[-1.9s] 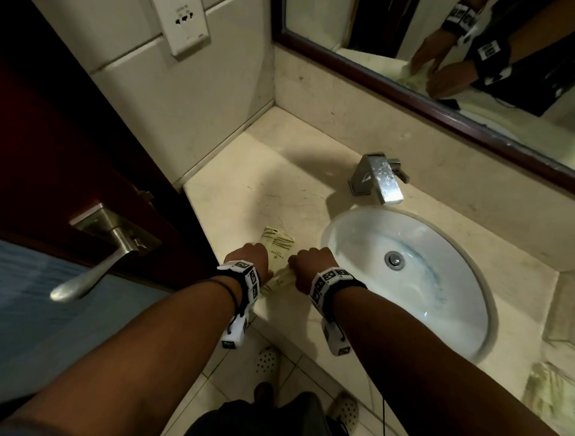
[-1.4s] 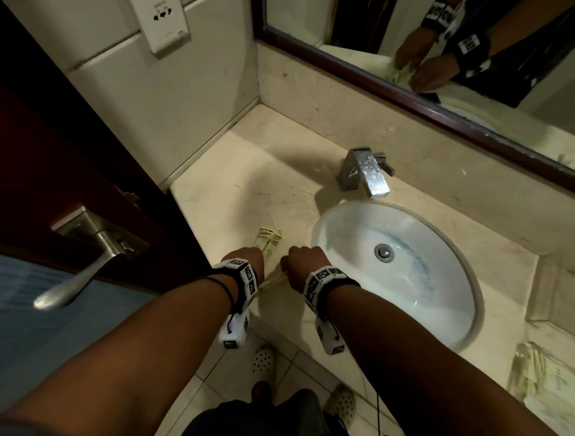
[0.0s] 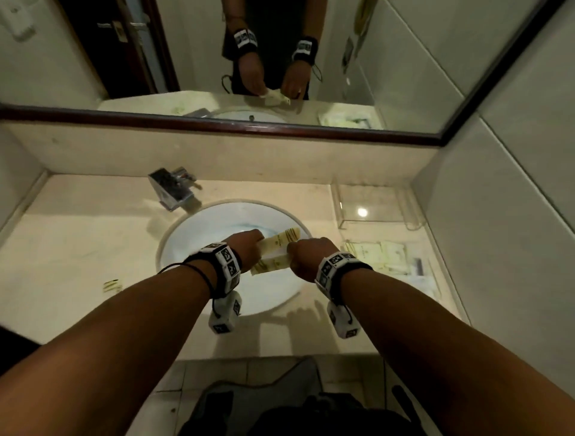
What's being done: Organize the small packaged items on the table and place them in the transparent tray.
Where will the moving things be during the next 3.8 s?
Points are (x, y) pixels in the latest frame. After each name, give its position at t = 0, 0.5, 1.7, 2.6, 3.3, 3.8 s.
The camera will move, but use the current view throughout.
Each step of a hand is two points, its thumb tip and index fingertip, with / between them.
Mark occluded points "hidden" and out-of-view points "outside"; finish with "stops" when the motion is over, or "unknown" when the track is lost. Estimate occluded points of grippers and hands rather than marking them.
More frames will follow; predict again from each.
wide pale yellow striped packet: (279, 241) (347, 249) (387, 265) (390, 274) (385, 276) (382, 274)
slim pale yellow striped packet: (272, 264) (339, 271) (380, 284) (389, 289) stops
left hand: (257, 249)/(260, 243) (329, 254)/(332, 247) (374, 260)/(372, 254) (378, 273)/(381, 270) (376, 288)/(368, 285) (377, 295)/(365, 287)
right hand: (293, 257)/(291, 254) (357, 264)/(354, 262) (402, 276)/(399, 270) (406, 290)/(400, 273) (404, 289)/(399, 276) (402, 299)/(395, 272)

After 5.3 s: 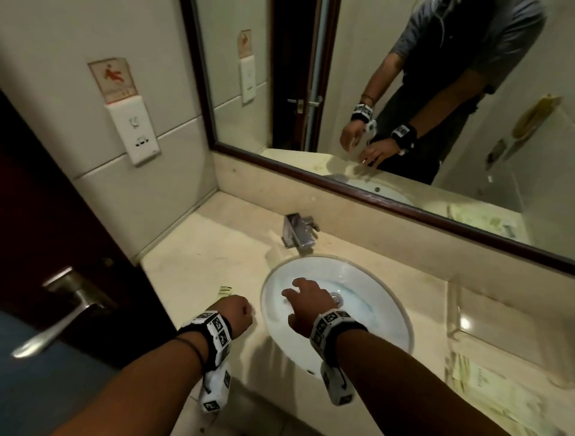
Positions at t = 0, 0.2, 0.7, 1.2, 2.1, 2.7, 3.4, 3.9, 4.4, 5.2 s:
slim pale yellow striped packet: (224, 293) (224, 293) (224, 293) (219, 293) (249, 308) (301, 318) (398, 346) (459, 378) (503, 410) (511, 424)
left hand: (248, 315)/(246, 318) (220, 316)/(221, 316) (213, 319)/(210, 308) (225, 322)/(218, 303) (242, 328)/(237, 308) (299, 321)/(296, 317) (387, 341)/(375, 341) (436, 361)/(434, 362) (470, 391)/(471, 390) (475, 412)/(475, 408)
right hand: (292, 312)/(285, 288) (266, 313)/(258, 290) (250, 317)/(242, 295) (267, 312)/(260, 291) (274, 318)/(267, 292) (324, 320)/(327, 322) (415, 350)/(418, 349) (480, 383)/(484, 384) (527, 423)/(519, 415) outside

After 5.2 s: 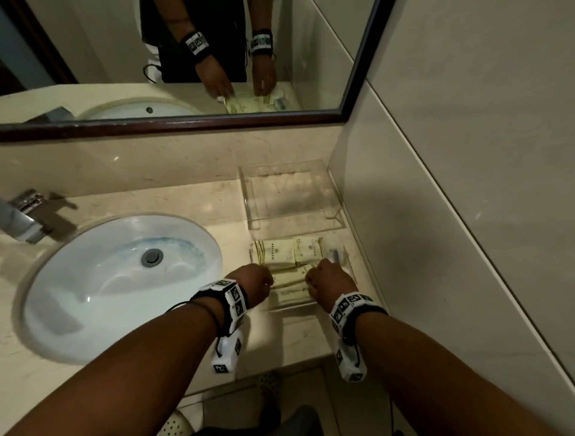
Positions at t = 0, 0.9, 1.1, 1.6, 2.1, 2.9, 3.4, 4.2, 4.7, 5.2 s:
slim pale yellow striped packet: (290, 276) hidden hidden hidden hidden hidden hidden hidden (310, 229) (310, 229)
left hand: (268, 284)/(272, 279) (310, 287)/(295, 249) (312, 284)/(294, 250) (300, 267)/(290, 243) (299, 268)/(287, 244) (301, 269)/(290, 247) (301, 271)/(299, 245) (300, 265)/(297, 240) (293, 293)/(273, 255) (288, 313)/(278, 261)
right hand: (310, 285)/(309, 280) (303, 276)/(304, 248) (304, 273)/(304, 247) (304, 267)/(304, 242) (303, 271)/(304, 246) (306, 267)/(304, 246) (303, 273)/(301, 248) (303, 270)/(300, 246) (309, 286)/(316, 252) (310, 308)/(319, 263)

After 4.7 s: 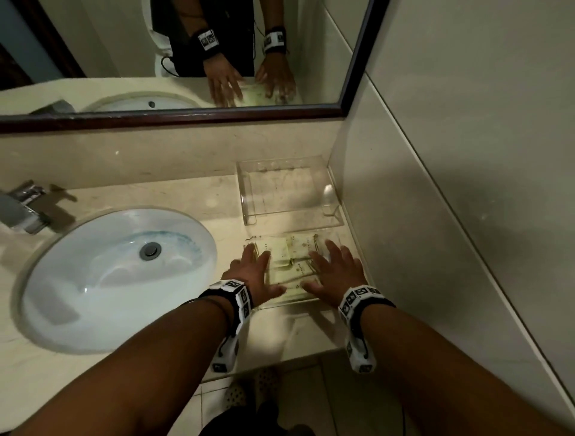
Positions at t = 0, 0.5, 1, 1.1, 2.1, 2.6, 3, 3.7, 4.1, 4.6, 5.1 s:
transparent tray of toiletry packets: (294, 269) (294, 268) (297, 262) (297, 260) (296, 239) (296, 239) (297, 239) (296, 231) (294, 226) (292, 224) (291, 217)
left hand: (285, 290)/(267, 251) (280, 310)/(272, 258) (282, 302)/(275, 252) (281, 299)/(275, 250) (283, 274)/(275, 230) (284, 274)/(274, 232) (285, 272)/(275, 232) (282, 264)/(273, 225) (276, 258)/(272, 224) (265, 256)/(270, 213) (267, 248)/(264, 213)
right hand: (302, 284)/(311, 250) (303, 306)/(315, 261) (306, 302)/(318, 254) (307, 299)/(317, 251) (310, 272)/(317, 232) (308, 271)/(315, 231) (310, 270)/(317, 231) (308, 262)/(316, 224) (307, 258)/(314, 220) (307, 253)/(310, 208) (308, 247)/(306, 206)

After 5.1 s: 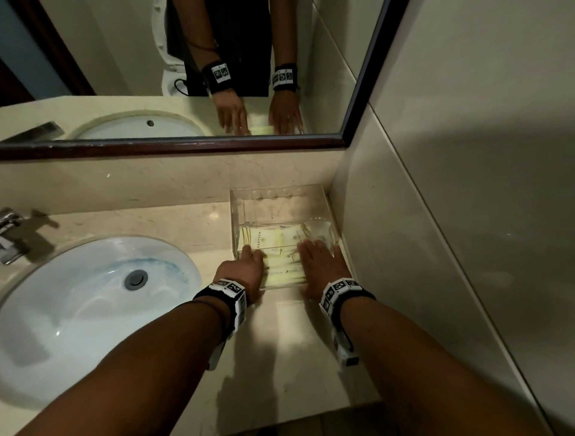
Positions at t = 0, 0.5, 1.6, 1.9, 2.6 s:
transparent tray of toiletry packets: (285, 254) (284, 246) (282, 226) (281, 220) (280, 217)
left hand: (256, 290)/(255, 249) (261, 277)/(255, 254) (264, 253)/(271, 231) (265, 245)/(271, 229) (266, 241)/(270, 226)
right hand: (302, 288)/(301, 242) (308, 273)/(300, 239) (299, 252)/(287, 230) (297, 245)/(288, 227) (298, 243)/(289, 228)

